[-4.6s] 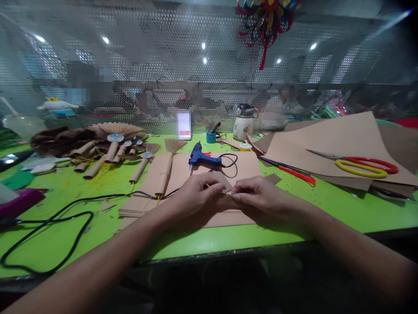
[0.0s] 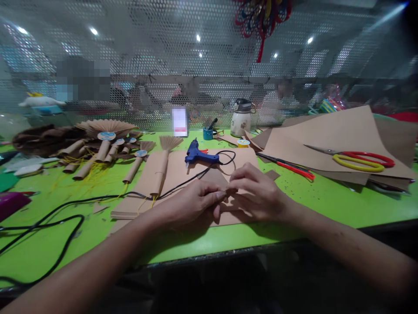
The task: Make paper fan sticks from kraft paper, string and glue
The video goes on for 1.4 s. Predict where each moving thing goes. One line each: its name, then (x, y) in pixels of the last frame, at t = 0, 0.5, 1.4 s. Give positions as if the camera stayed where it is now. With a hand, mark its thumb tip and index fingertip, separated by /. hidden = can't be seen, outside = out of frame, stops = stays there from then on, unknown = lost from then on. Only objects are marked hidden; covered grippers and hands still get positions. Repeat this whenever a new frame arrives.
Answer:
left hand: (227, 192)/(220, 217) (227, 199)/(228, 202) (221, 192)/(224, 198)
right hand: (237, 195)/(228, 190) (231, 193)/(233, 198) (234, 186)/(236, 192)

